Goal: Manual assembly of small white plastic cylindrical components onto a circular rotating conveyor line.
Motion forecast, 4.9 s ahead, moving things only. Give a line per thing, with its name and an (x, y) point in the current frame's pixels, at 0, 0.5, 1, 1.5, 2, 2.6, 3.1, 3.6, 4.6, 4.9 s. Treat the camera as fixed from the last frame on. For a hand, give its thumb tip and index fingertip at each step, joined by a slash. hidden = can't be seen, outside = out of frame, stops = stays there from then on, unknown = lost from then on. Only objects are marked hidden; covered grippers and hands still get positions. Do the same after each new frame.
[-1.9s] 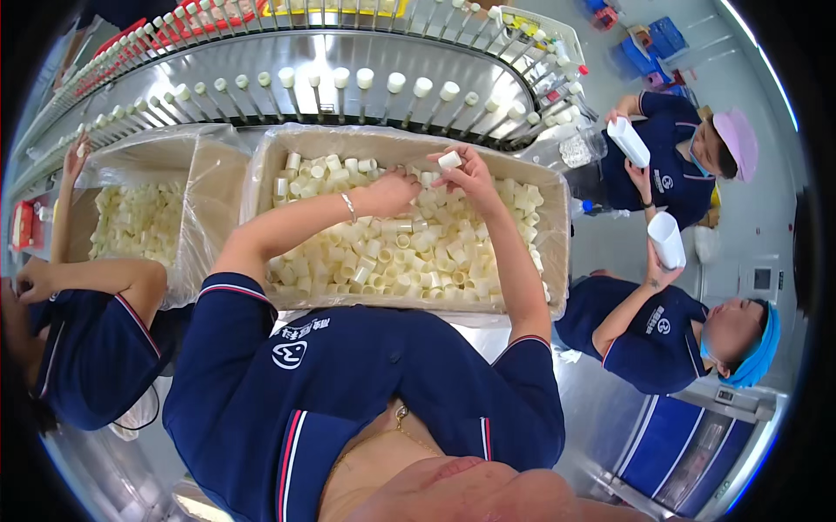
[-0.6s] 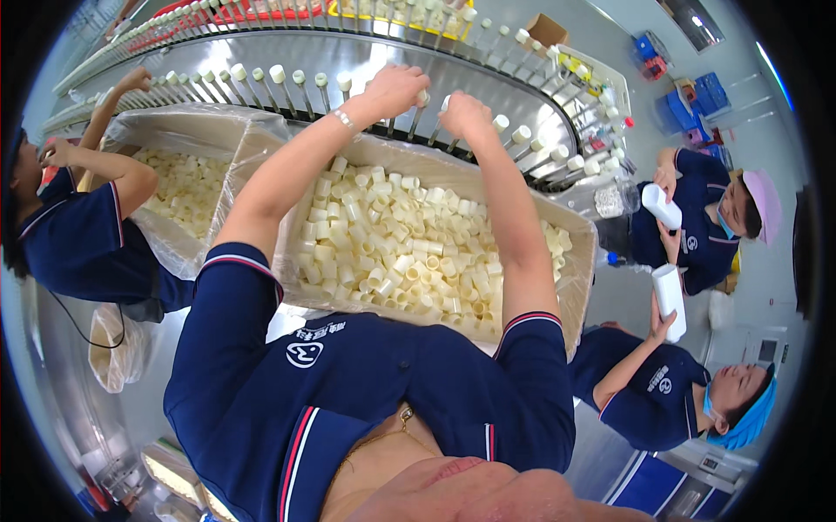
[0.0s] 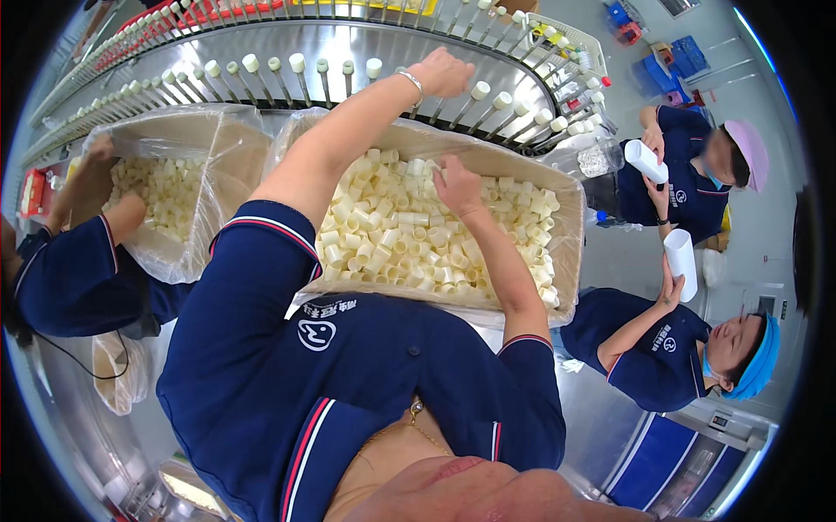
white plastic cap: (399, 68) (408, 72) (349, 47) (428, 72) (428, 72) hidden hidden hidden hidden hidden
white plastic cap: hidden hidden (418, 166) (486, 94) (487, 95) hidden hidden hidden hidden hidden
white plastic cap: hidden hidden hidden hidden hidden (357, 108) (355, 62) (384, 66) hidden hidden
white plastic cap: hidden hidden hidden hidden hidden hidden (423, 151) (445, 93) (431, 67) (463, 82)
left hand: (463, 88)/(459, 74) (414, 94)/(412, 77) (349, 66)/(350, 50) (416, 84)/(425, 64) (372, 174)/(377, 167) (363, 125)/(368, 101) (365, 73)/(355, 55) (414, 81)/(418, 70) (372, 203)/(376, 199) (366, 195)/(373, 185)
right hand: (435, 170)/(442, 156) (422, 180)/(430, 168) (417, 175)/(420, 159) (486, 101)/(493, 88) (460, 125)/(472, 128) (408, 175)/(419, 169) (421, 159)/(422, 143) (439, 100)/(443, 84) (421, 74)/(440, 67) (436, 101)/(448, 90)

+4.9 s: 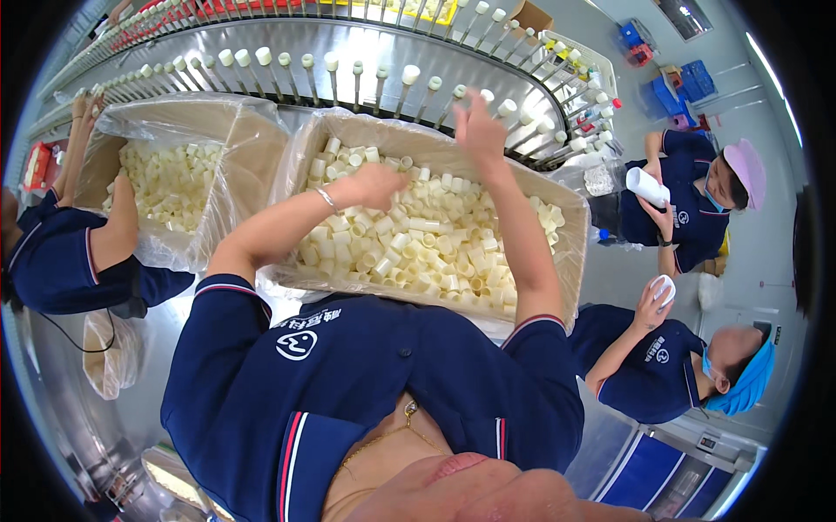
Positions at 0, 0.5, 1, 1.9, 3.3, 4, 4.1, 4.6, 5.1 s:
white plastic cap: hidden (378, 105) (404, 68) hidden hidden hidden hidden hidden hidden
white plastic cap: hidden hidden (437, 148) (475, 94) hidden hidden hidden hidden hidden
white plastic cap: hidden hidden hidden hidden hidden (491, 172) (496, 163) (452, 92) (491, 89)
left hand: (381, 198)/(388, 190) (377, 120)/(380, 101) (400, 82)/(405, 67) (391, 200)/(394, 192) (410, 146)/(412, 126) (414, 89)/(407, 76) (428, 92)/(417, 81) (380, 212)/(387, 202) (372, 214)/(374, 209)
right hand: (459, 113)/(471, 103) (437, 195)/(431, 177) (433, 159)/(436, 137) (463, 100)/(480, 93) (461, 210)/(469, 204) (492, 172)/(485, 170) (502, 159)/(489, 159) (447, 98)/(455, 86) (483, 95)/(495, 83)

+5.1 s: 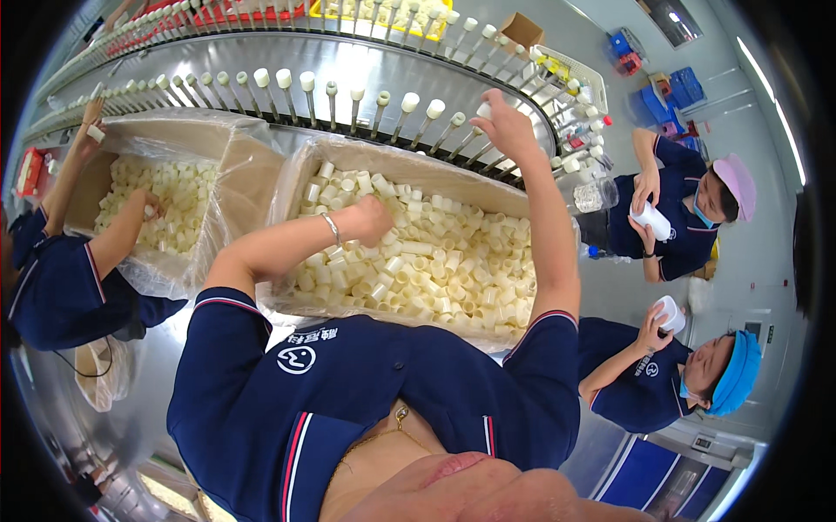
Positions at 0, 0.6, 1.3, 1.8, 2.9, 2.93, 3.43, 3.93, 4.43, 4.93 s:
white plastic cap: (485, 111) (510, 132) hidden hidden hidden hidden hidden hidden hidden hidden
white plastic cap: hidden (394, 214) (355, 94) hidden hidden hidden hidden hidden hidden hidden
white plastic cap: hidden hidden hidden hidden (478, 208) (479, 205) (434, 148) (453, 112) (508, 135) (508, 135)
white plastic cap: hidden hidden hidden hidden hidden hidden (472, 163) (468, 115) (524, 142) (524, 142)
left hand: (365, 235)/(366, 230) (387, 222)/(396, 209) (355, 104)/(358, 84) (409, 110)/(404, 96) (449, 203)/(457, 204) (448, 200)/(457, 201) (412, 144)/(418, 141) (431, 112)/(431, 97) (466, 181)/(481, 177) (432, 226)/(443, 220)
right hand: (477, 118)/(489, 104) (496, 143)/(506, 135) (474, 231)/(472, 210) (499, 147)/(508, 141) (470, 236)/(469, 220) (470, 236)/(469, 220) (454, 163)/(457, 154) (449, 118)/(462, 114) (470, 223)/(478, 220) (473, 228)/(475, 226)

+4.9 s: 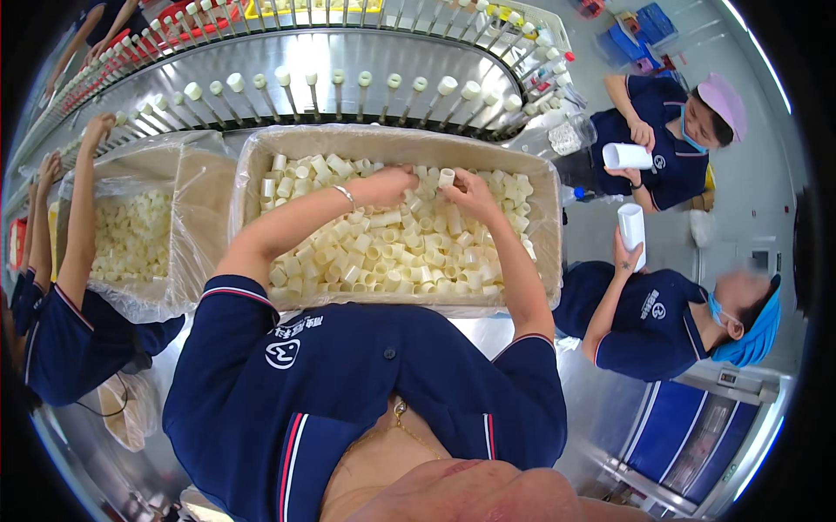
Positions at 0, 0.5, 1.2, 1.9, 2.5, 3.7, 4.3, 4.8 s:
white plastic cap: (447, 177) (379, 160) hidden hidden hidden hidden hidden hidden
white plastic cap: hidden (386, 196) (343, 110) (405, 76) (435, 81) hidden hidden hidden
white plastic cap: hidden hidden hidden hidden hidden (368, 177) (331, 117) (321, 75)
left hand: (403, 198)/(413, 189) (377, 201)/(396, 186) (353, 123)/(351, 105) (403, 92)/(406, 72) (374, 184)/(381, 176) (374, 194)/(378, 175) (340, 129)/(336, 110) (319, 89)/(323, 70)
right hand: (444, 192)/(446, 189) (384, 170)/(394, 161) (379, 83)/(387, 70) (443, 150)/(454, 131) (400, 192)/(397, 167) (435, 99)/(450, 82) (426, 188)/(433, 173) (399, 163)/(404, 143)

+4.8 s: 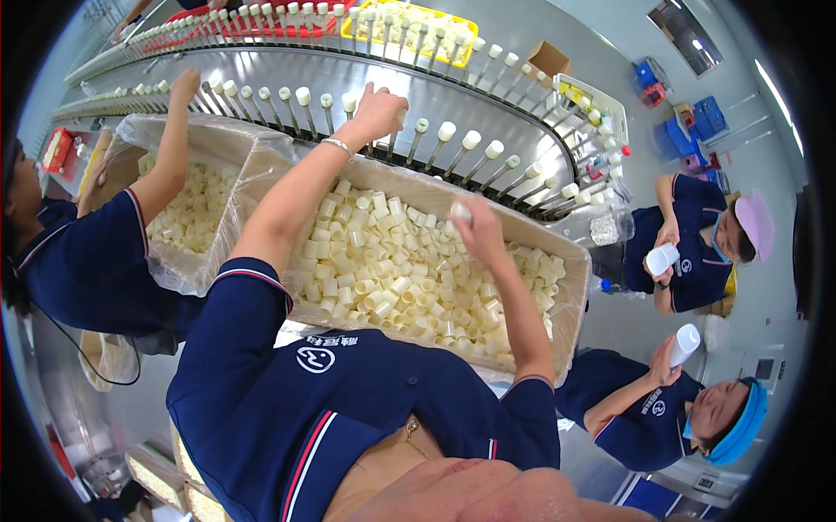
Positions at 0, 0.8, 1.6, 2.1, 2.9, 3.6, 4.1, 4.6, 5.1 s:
white plastic cap: (400, 115) (449, 131) hidden hidden hidden hidden hidden hidden hidden
white plastic cap: (461, 213) (472, 142) hidden hidden hidden hidden hidden hidden hidden
white plastic cap: hidden hidden (366, 114) (417, 115) hidden hidden hidden hidden hidden
white plastic cap: hidden hidden (399, 228) (448, 133) hidden hidden hidden hidden hidden
white plastic cap: hidden hidden hidden hidden hidden hidden (471, 185) (501, 153) (521, 164)
white plastic cap: hidden hidden hidden hidden hidden hidden (429, 236) (418, 179) (430, 121)
left hand: (394, 128)/(402, 111) (381, 207)/(386, 198) (372, 124)/(369, 108) (415, 130)/(421, 116) (419, 127)/(412, 118) (398, 264)/(416, 254) (432, 245)/(436, 231) (428, 192)/(429, 176) (433, 132)/(431, 115)
right hand: (452, 219)/(460, 201) (437, 186)/(438, 169) (397, 231)/(399, 219) (444, 137)/(454, 123) (470, 267)/(475, 247) (444, 249)/(447, 232) (465, 192)/(470, 177) (494, 154)/(509, 152) (518, 183)/(538, 169)

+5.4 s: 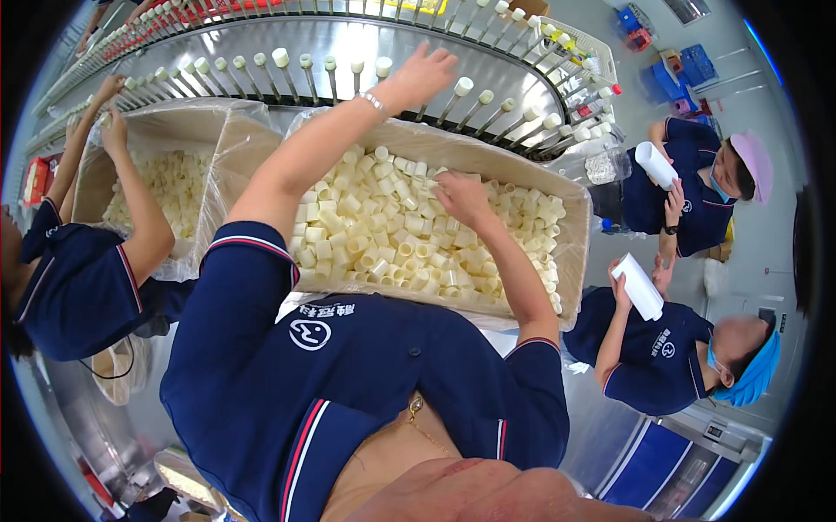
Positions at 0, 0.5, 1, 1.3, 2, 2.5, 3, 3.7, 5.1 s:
white plastic cap: hidden (445, 184) (447, 104) (455, 84) hidden hidden hidden hidden hidden
white plastic cap: hidden hidden hidden (404, 117) (393, 68) (456, 81) (385, 84) hidden hidden
white plastic cap: hidden hidden hidden hidden hidden (475, 168) (498, 85) (529, 112) hidden
left hand: (429, 94)/(440, 84) (392, 191)/(398, 186) (383, 181)/(389, 170) (406, 126)/(417, 112) (395, 74)/(397, 60) (452, 94)/(448, 76) (396, 92)/(393, 71) (438, 83)/(431, 69) (449, 173)/(452, 154)
right hand: (438, 193)/(438, 180) (436, 193)/(434, 178) (440, 111)/(449, 98) (452, 94)/(463, 79) (468, 221)/(462, 204) (463, 177)/(465, 162) (489, 89)/(501, 85) (513, 160)/(524, 149) (464, 98)/(473, 85)

